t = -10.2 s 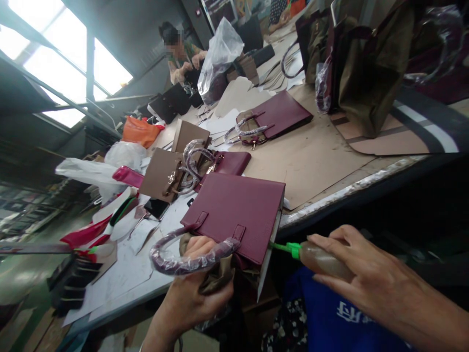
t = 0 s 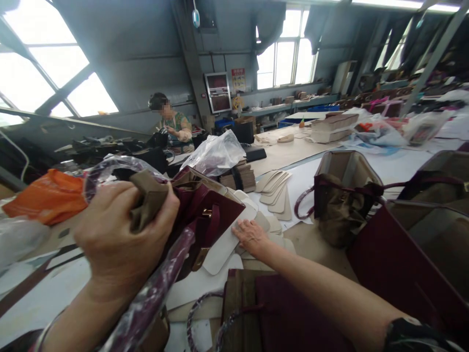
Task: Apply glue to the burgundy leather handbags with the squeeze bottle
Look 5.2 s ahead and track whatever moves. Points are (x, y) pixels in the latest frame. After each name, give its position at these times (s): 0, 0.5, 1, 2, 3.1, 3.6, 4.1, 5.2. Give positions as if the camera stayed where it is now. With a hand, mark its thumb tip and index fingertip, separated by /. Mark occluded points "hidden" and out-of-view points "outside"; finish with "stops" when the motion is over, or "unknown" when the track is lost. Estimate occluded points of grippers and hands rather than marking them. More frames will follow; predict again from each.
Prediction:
burgundy leather handbag: (194, 230) (222, 231) (224, 240) (229, 246) (238, 266) (238, 266) (230, 259) (225, 238)
burgundy leather handbag: (293, 318) (293, 318) (293, 318) (293, 318) (293, 318) (293, 318) (293, 318) (301, 341)
left hand: (172, 192)/(154, 205) (245, 235)/(245, 240) (253, 271)/(257, 269) (269, 324)/(273, 292) unknown

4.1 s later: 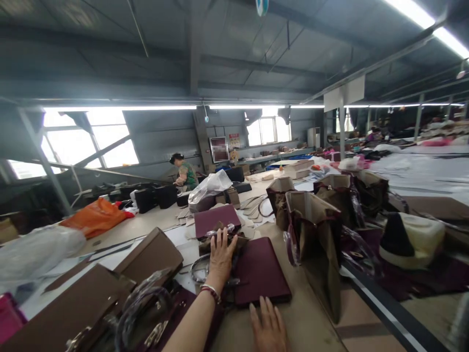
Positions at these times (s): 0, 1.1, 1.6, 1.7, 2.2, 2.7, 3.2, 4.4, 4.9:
burgundy leather handbag: (218, 224) (217, 224) (217, 223) (217, 223) (216, 222) (211, 221) (210, 219) (208, 218) (207, 223)
burgundy leather handbag: (255, 271) (255, 269) (260, 288) (267, 295) (260, 283) (264, 286) (260, 286) (257, 271) (250, 262)
left hand: (226, 252)/(236, 236) (219, 242)/(227, 237) (218, 241)/(226, 236) (216, 242)/(224, 237) (214, 246)/(222, 239) (212, 245)/(219, 236) (213, 242)/(219, 235) (203, 246)/(212, 232) (202, 254)/(209, 242)
right hand: (261, 324)/(249, 308) (252, 294)/(244, 287) (255, 318)/(245, 309) (262, 323)/(251, 316) (226, 269)/(225, 265) (220, 253)/(226, 248) (219, 249)/(224, 243) (218, 246)/(225, 242) (207, 267)/(213, 258)

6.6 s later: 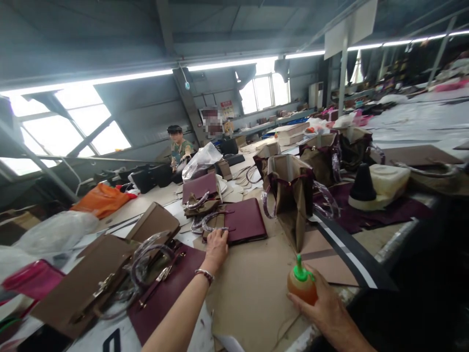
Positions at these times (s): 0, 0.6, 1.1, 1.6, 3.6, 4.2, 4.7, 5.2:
burgundy leather handbag: (238, 223) (234, 216) (217, 213) (170, 292) hidden hidden (207, 293) (206, 311)
left hand: (226, 242)/(229, 232) (220, 213)/(226, 209) (183, 178)/(188, 181) (105, 246)/(119, 241) unknown

